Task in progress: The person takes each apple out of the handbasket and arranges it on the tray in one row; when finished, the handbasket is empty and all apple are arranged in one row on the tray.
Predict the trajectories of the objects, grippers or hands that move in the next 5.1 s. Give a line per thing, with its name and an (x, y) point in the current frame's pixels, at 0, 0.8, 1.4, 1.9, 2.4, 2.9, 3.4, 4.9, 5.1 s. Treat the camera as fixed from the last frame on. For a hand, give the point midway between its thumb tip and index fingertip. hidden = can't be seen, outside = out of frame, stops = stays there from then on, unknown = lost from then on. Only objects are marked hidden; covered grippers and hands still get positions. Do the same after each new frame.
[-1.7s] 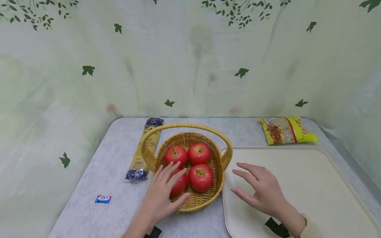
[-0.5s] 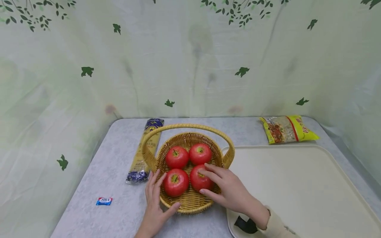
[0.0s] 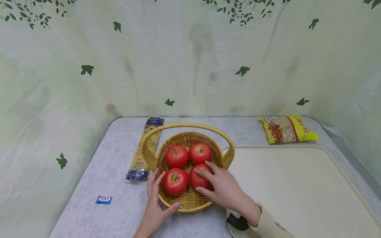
red apple: (201, 177) (199, 178) (199, 180) (215, 183) (246, 177) (249, 175) (246, 177) (245, 173) (246, 173)
right hand: (190, 180) (187, 179) (186, 180) (205, 182) (238, 176) (239, 174) (235, 175) (235, 167) (236, 167)

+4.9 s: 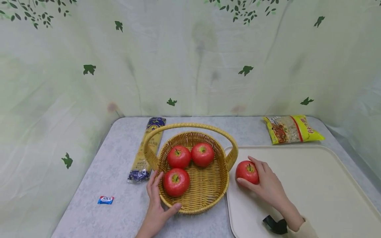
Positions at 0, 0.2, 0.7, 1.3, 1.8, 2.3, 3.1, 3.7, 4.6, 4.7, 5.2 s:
red apple: (176, 182) (176, 182) (176, 182) (176, 182) (176, 182) (176, 182) (182, 182) (185, 183) (192, 181) (193, 180) (202, 180)
right hand: (238, 167) (239, 168) (209, 180) (172, 179) (169, 186) (168, 185) (171, 182) (175, 183) (180, 180) (181, 179) (190, 179)

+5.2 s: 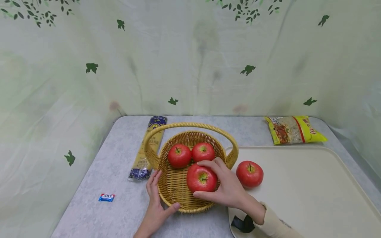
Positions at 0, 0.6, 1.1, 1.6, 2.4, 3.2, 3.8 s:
red apple: (202, 180) (225, 178) (263, 171) (284, 166) (282, 173) (280, 174) (279, 174)
right hand: (190, 178) (216, 180) (257, 169) (279, 162) (275, 166) stops

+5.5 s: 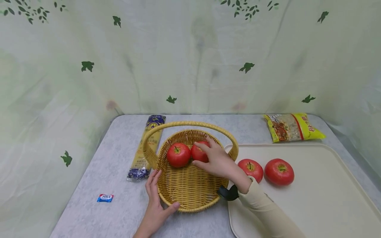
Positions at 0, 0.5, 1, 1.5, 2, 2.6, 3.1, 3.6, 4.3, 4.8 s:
red apple: (201, 153) (202, 153) (202, 162) (202, 165) (199, 170) (199, 171) (200, 172) (214, 182) (260, 176) (295, 165)
right hand: (188, 153) (189, 154) (190, 160) (190, 166) (189, 170) (188, 170) (189, 171) (203, 185) (253, 174) (290, 161)

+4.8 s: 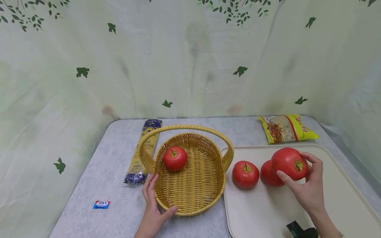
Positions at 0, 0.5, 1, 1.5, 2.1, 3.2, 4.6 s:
red apple: (289, 165) (305, 164) (304, 167) (302, 169) (299, 169) stops
right hand: (284, 161) (301, 159) (301, 162) (299, 165) (296, 164) (294, 161) (210, 181)

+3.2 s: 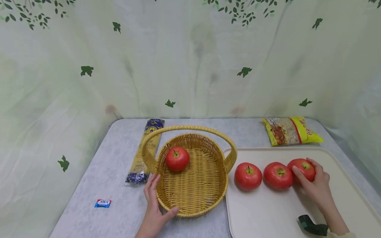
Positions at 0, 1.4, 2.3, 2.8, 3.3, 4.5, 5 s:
red apple: (177, 159) (177, 159) (177, 159) (177, 159) (177, 160) (179, 164) (186, 169)
right hand: (298, 164) (212, 183) (168, 159) (166, 161) (167, 163) (169, 166) (175, 170)

